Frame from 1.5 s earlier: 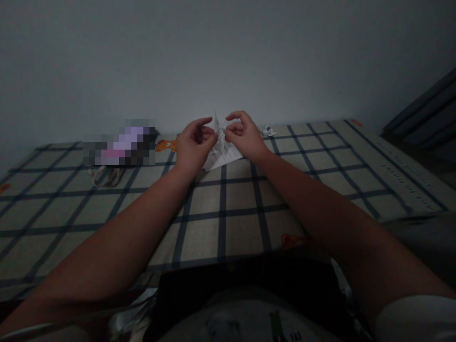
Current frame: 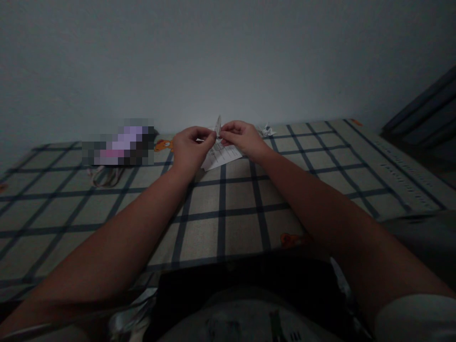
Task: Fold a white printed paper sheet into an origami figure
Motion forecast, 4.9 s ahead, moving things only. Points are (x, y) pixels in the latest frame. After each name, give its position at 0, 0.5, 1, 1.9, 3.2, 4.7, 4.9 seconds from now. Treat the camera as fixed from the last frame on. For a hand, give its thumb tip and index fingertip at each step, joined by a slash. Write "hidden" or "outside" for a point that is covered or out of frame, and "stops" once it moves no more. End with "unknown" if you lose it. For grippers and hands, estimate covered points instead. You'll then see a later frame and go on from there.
left hand: (216, 135)/(213, 136) (220, 136)/(212, 122) (217, 129)/(221, 138) (222, 140)/(219, 142) (220, 132)/(218, 135) stops

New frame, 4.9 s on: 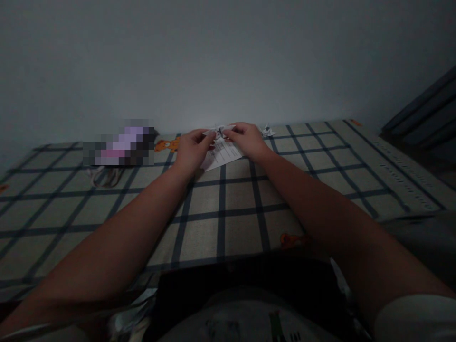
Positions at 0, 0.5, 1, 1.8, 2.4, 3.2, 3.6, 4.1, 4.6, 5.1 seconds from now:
white origami paper crane: (219, 131) (220, 129) (221, 129) (218, 127) (209, 136) (214, 128) (217, 125) (223, 136) stops
left hand: (218, 133)/(216, 135) (214, 131)/(214, 132) (216, 130)/(213, 133) (210, 128)/(212, 129) (201, 126)/(202, 128) (203, 127)/(204, 127) (211, 128)/(213, 125) (221, 143)/(221, 133) (216, 139)/(214, 125) (209, 133)/(206, 124)
right hand: (222, 131)/(224, 133) (225, 127)/(232, 131) (225, 125)/(228, 126) (227, 125)/(226, 116) (225, 135)/(220, 125) (219, 135)/(224, 138) (221, 133)/(226, 137) (223, 128)/(227, 137) (230, 130)/(231, 134) (228, 130)/(228, 140)

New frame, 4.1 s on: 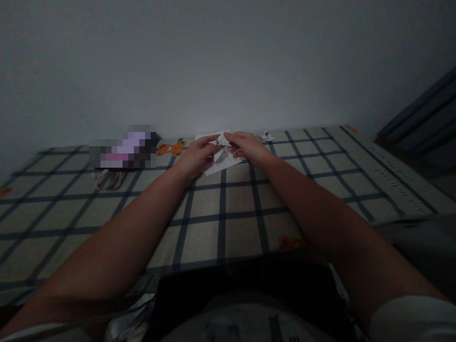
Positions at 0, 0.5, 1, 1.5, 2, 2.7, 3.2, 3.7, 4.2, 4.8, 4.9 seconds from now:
white origami paper crane: (224, 142) (224, 141) (222, 140) (221, 144) (220, 144) (221, 142) (223, 138) (228, 139) (270, 140) stops
left hand: (222, 148)/(222, 138) (217, 144)/(215, 131) (211, 138)/(208, 130) (218, 145)/(212, 134) (217, 145)/(217, 136) (208, 143)/(204, 134) (205, 142)/(204, 137) (218, 145)/(218, 139) (230, 148)/(231, 144) stops
right hand: (224, 134)/(227, 143) (231, 135)/(232, 139) (228, 135)/(228, 144) (224, 142)/(223, 146) (220, 142)/(222, 144) (233, 137)/(234, 132) (239, 127)/(237, 131) (229, 136)/(232, 140) (275, 142)/(277, 146) (271, 143)/(276, 145) (273, 140)/(276, 143)

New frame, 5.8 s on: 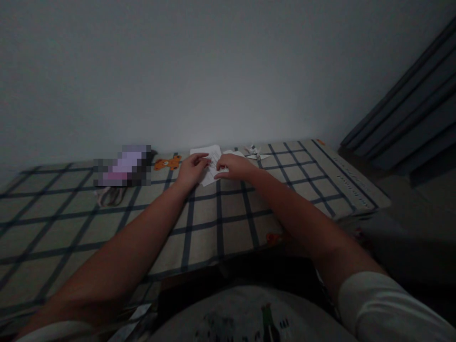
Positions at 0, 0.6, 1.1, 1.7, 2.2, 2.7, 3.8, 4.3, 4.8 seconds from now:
white printed paper sheet: (212, 171) (210, 159) (200, 154) (205, 153) stops
left hand: (208, 159)/(209, 155) (201, 157)/(202, 156) (199, 151)/(206, 149) (207, 160)/(207, 156) (206, 160)/(208, 155) (203, 156)/(207, 155) (195, 149)/(200, 154) (205, 156)/(207, 156) (212, 163)/(210, 159)
right hand: (216, 177)/(218, 170) (215, 161)/(216, 164) (210, 168)/(209, 169) (217, 155)/(218, 151) (217, 154)/(217, 157) stops

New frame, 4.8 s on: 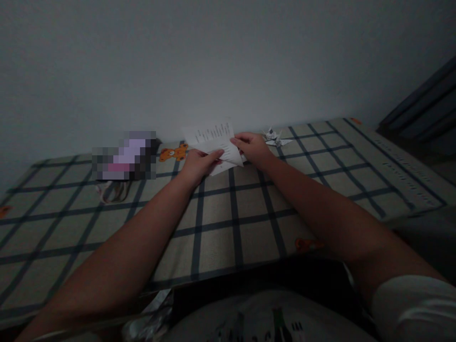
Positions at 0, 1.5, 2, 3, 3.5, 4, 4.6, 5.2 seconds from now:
white printed paper sheet: (216, 142) (192, 132) (190, 132) (182, 133) (185, 134) (189, 135) (197, 135) (214, 137)
left hand: (223, 151)/(221, 146) (211, 143)/(205, 135) (207, 142)/(201, 135) (214, 143)/(209, 141) (217, 145)/(214, 146) (221, 149)/(218, 155) (226, 154)/(221, 159) (220, 147)/(218, 157)
right hand: (230, 140)/(230, 144) (226, 145)/(226, 148) (227, 146)/(227, 150) (227, 143)/(227, 148) (226, 149)/(228, 152) (222, 155)/(229, 157) (226, 142)/(227, 150) (228, 139)/(230, 144)

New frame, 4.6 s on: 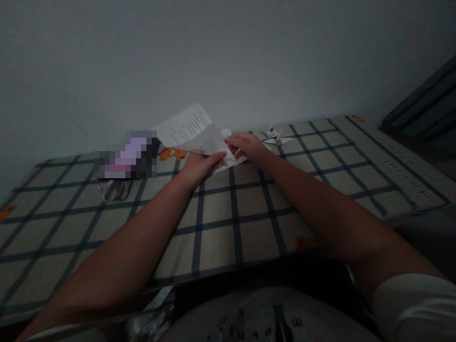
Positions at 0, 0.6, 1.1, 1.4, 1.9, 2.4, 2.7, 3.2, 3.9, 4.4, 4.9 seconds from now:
white printed paper sheet: (197, 134) (214, 136) (215, 134) (216, 134) (216, 136) (217, 137) (217, 135) (215, 136) (217, 133) stops
left hand: (227, 153)/(222, 157) (220, 146)/(218, 156) (212, 139)/(209, 150) (213, 140)/(208, 152) (205, 135)/(204, 147) (185, 128)/(193, 137) (206, 135)/(210, 141) (212, 140)/(213, 153) (217, 142)/(218, 152) (222, 145)/(220, 155) (221, 146)/(219, 158)
right hand: (226, 141)/(227, 148) (228, 138)/(231, 143) (228, 137)/(231, 143) (229, 134)/(231, 139) (231, 135)/(232, 139) (232, 135)/(233, 140) (231, 134)/(233, 139) (231, 128)/(231, 139) (230, 136)/(230, 143) (229, 135)/(230, 141) (230, 130)/(231, 142)

